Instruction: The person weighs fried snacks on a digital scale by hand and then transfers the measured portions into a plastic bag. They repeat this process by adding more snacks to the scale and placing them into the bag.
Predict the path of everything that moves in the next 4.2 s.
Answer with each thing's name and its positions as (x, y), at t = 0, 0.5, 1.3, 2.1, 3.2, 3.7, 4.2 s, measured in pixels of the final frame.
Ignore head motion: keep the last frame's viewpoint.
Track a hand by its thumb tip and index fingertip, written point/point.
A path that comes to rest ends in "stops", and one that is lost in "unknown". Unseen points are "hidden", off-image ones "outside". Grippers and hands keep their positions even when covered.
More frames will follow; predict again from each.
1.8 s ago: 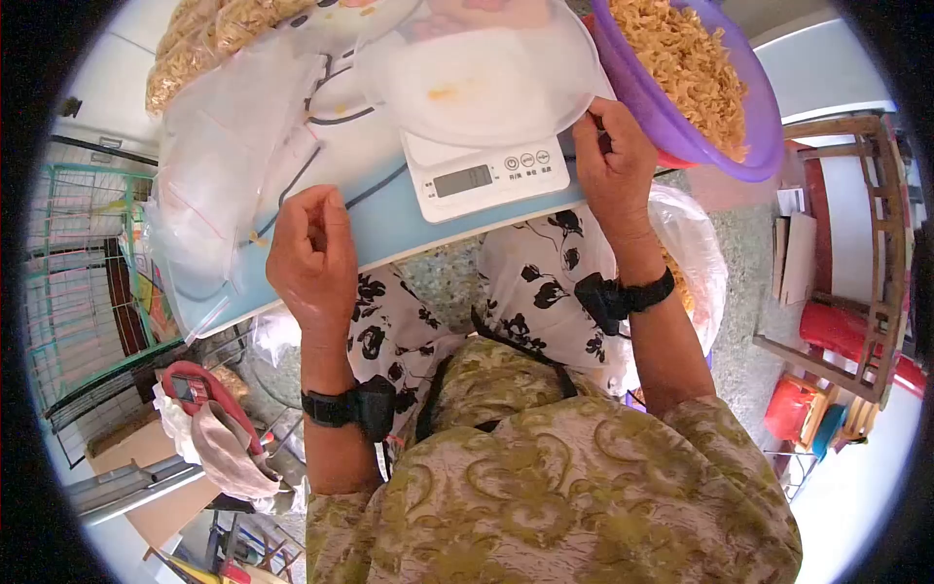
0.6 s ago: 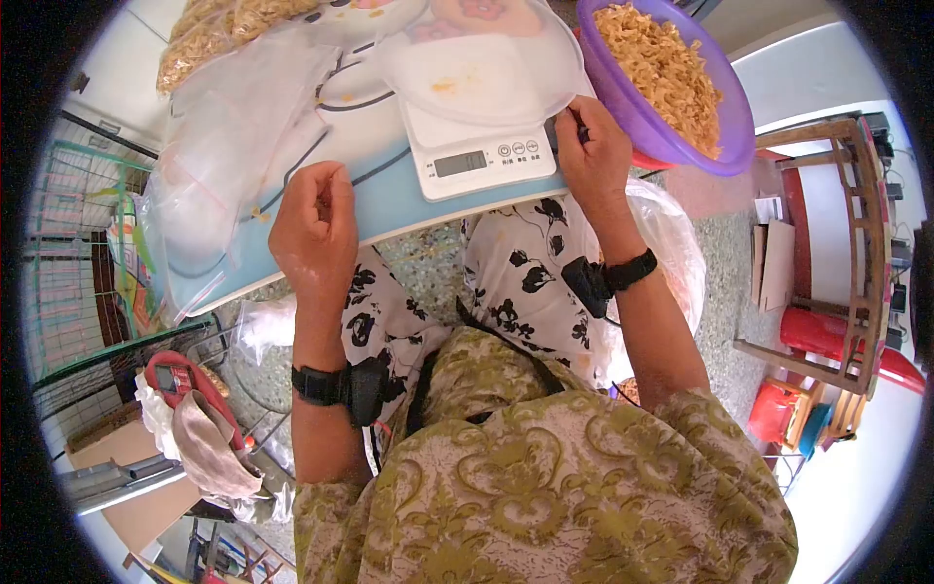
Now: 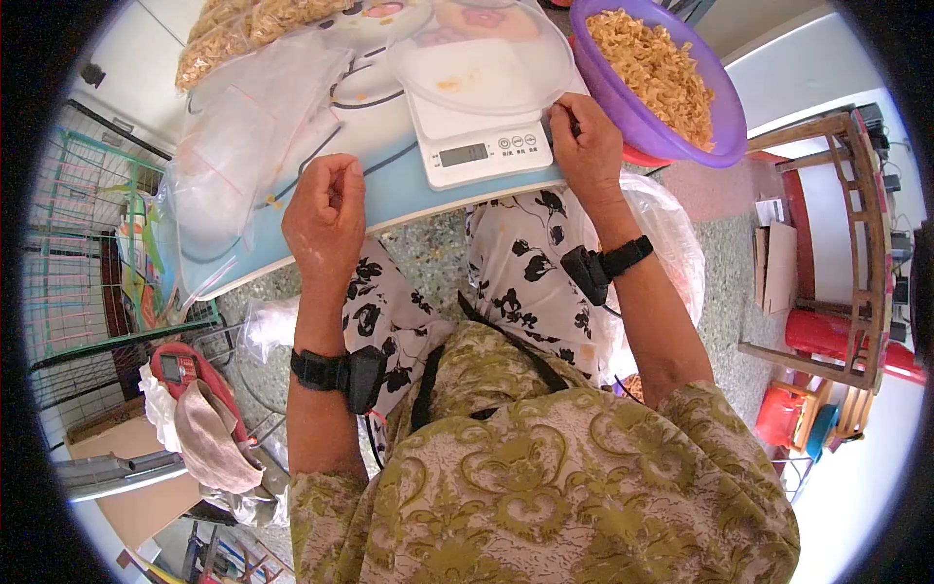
left hand: (356, 163)/(349, 163) (354, 167)/(350, 169) (345, 182)/(347, 176) (344, 182)/(346, 177) (341, 183)/(346, 180) (341, 186)/(346, 183) (341, 159)/(343, 162)
right hand: (560, 110)/(557, 99) (560, 110)/(556, 100) (561, 112)/(558, 101) (564, 113)/(562, 98) (579, 288)/(573, 278) (594, 250)/(584, 245) (620, 295)/(651, 260)

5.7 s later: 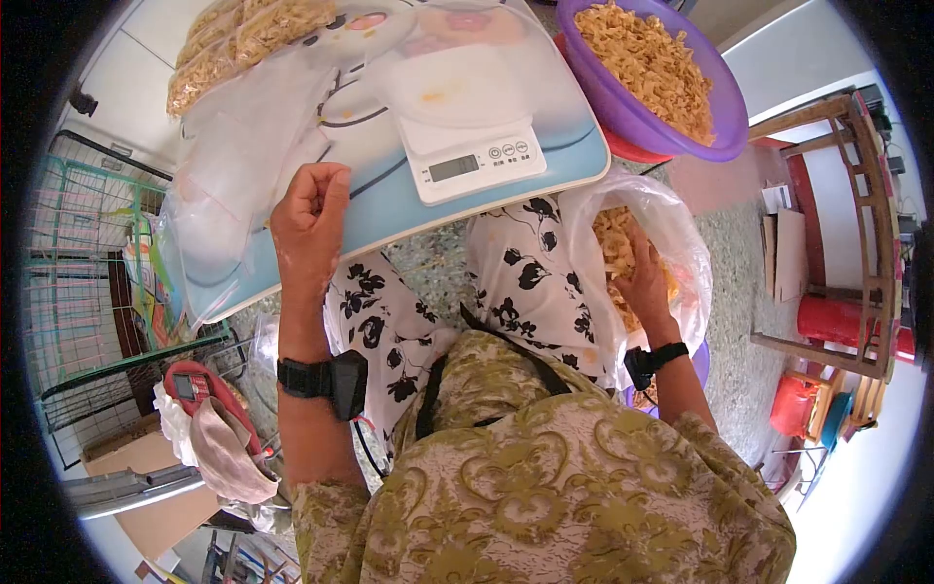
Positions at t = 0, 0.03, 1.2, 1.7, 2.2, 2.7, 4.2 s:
large handful of fried snack strips: hidden hidden hidden hidden (648, 277) (664, 274) (749, 131)
right hand: (618, 279)/(634, 228) (617, 278)/(634, 226) (628, 280)/(626, 245) (632, 300)/(636, 268) (650, 295)/(653, 264) (671, 285)/(667, 249) (814, 143)/(768, 100)

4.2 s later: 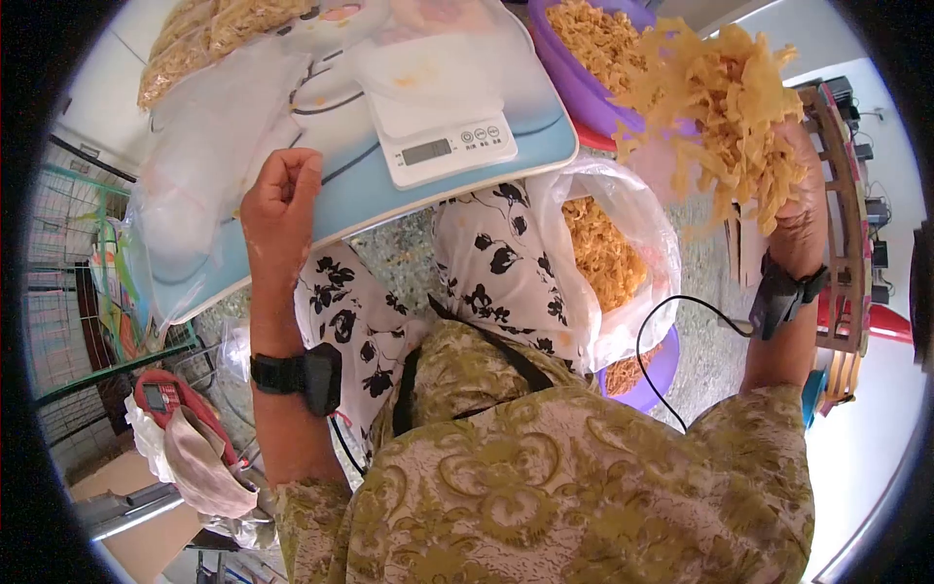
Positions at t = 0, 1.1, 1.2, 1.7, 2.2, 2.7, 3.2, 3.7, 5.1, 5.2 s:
large handful of fried snack strips: (718, 111) outside (451, 4) (420, 38) (440, 42) stops
right hand: (783, 117)/(738, 80) outside (453, 2)/outside (430, 59)/(414, 3) (454, 51)/outside (581, 37)/(569, 26) (549, 90)/(538, 79) (537, 90)/(531, 81) (533, 97)/(527, 82) (533, 97)/(527, 81)

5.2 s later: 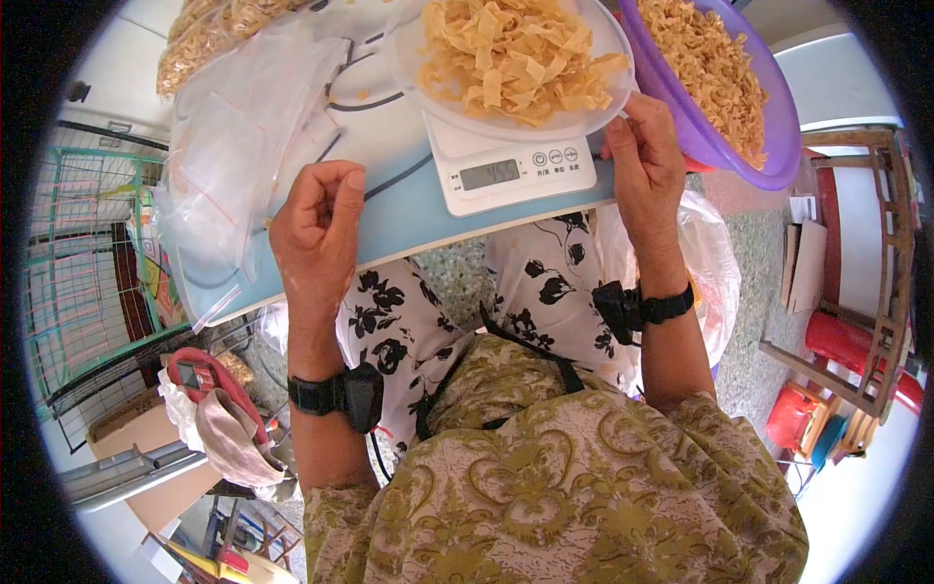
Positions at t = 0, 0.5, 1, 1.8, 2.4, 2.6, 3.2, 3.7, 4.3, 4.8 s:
right hand: (617, 119)/(612, 99) (611, 126)/(607, 102) (609, 126)/(608, 103) (620, 121)/(615, 102) (616, 119)/(612, 105) (617, 119)/(612, 105) (615, 120)/(612, 108) (613, 120)/(613, 109) (658, 101)/(662, 71) (606, 51)/outside

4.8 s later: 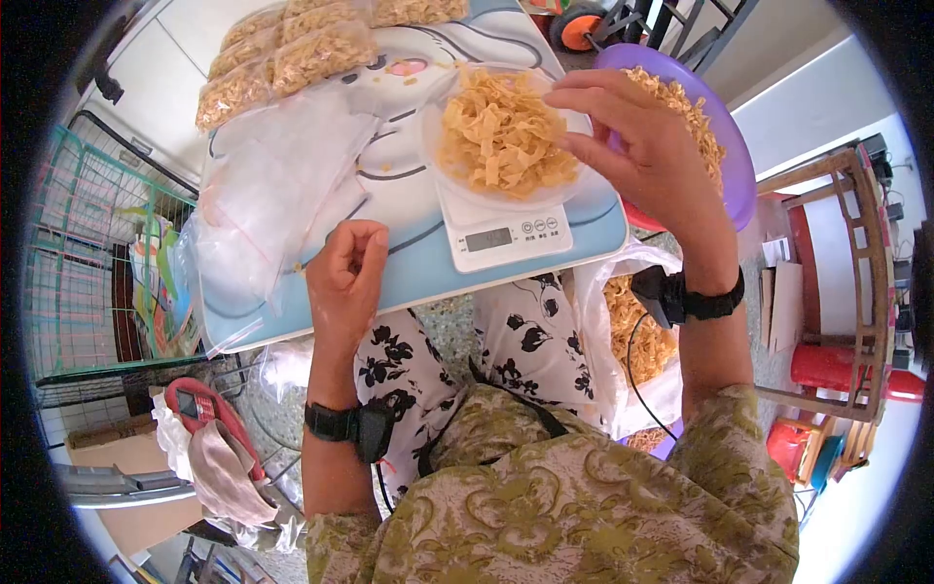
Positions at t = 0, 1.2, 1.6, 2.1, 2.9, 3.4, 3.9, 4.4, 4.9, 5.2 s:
small pinch of fried snack strips: hidden (559, 70) (569, 80) (571, 89) hidden hidden hidden (567, 105) (573, 105) (585, 100)
right hand: (574, 143)/(564, 96) (587, 65)/(576, 45) (589, 63)/(582, 43) (592, 63)/(586, 42) (604, 71)/(597, 50) (616, 59)/(613, 38) (602, 63)/(594, 43) (571, 58)/(568, 37) (580, 70)/(578, 58) (595, 65)/(591, 49)

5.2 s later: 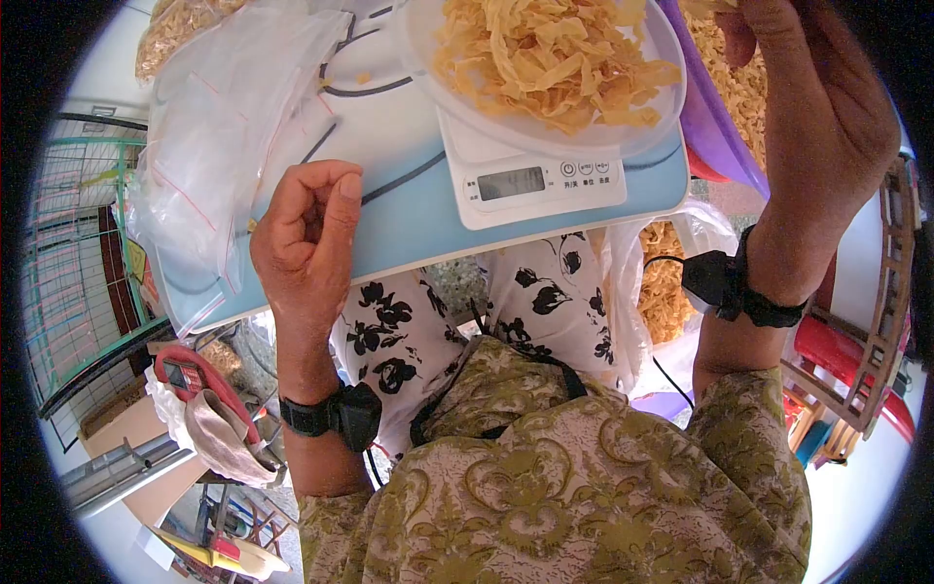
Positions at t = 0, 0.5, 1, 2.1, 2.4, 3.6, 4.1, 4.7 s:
right hand: outside outside outside (758, 54)/(744, 26) (764, 93)/(757, 69) (610, 279)/(609, 246) (615, 281)/(619, 273) (673, 268)/(674, 267)

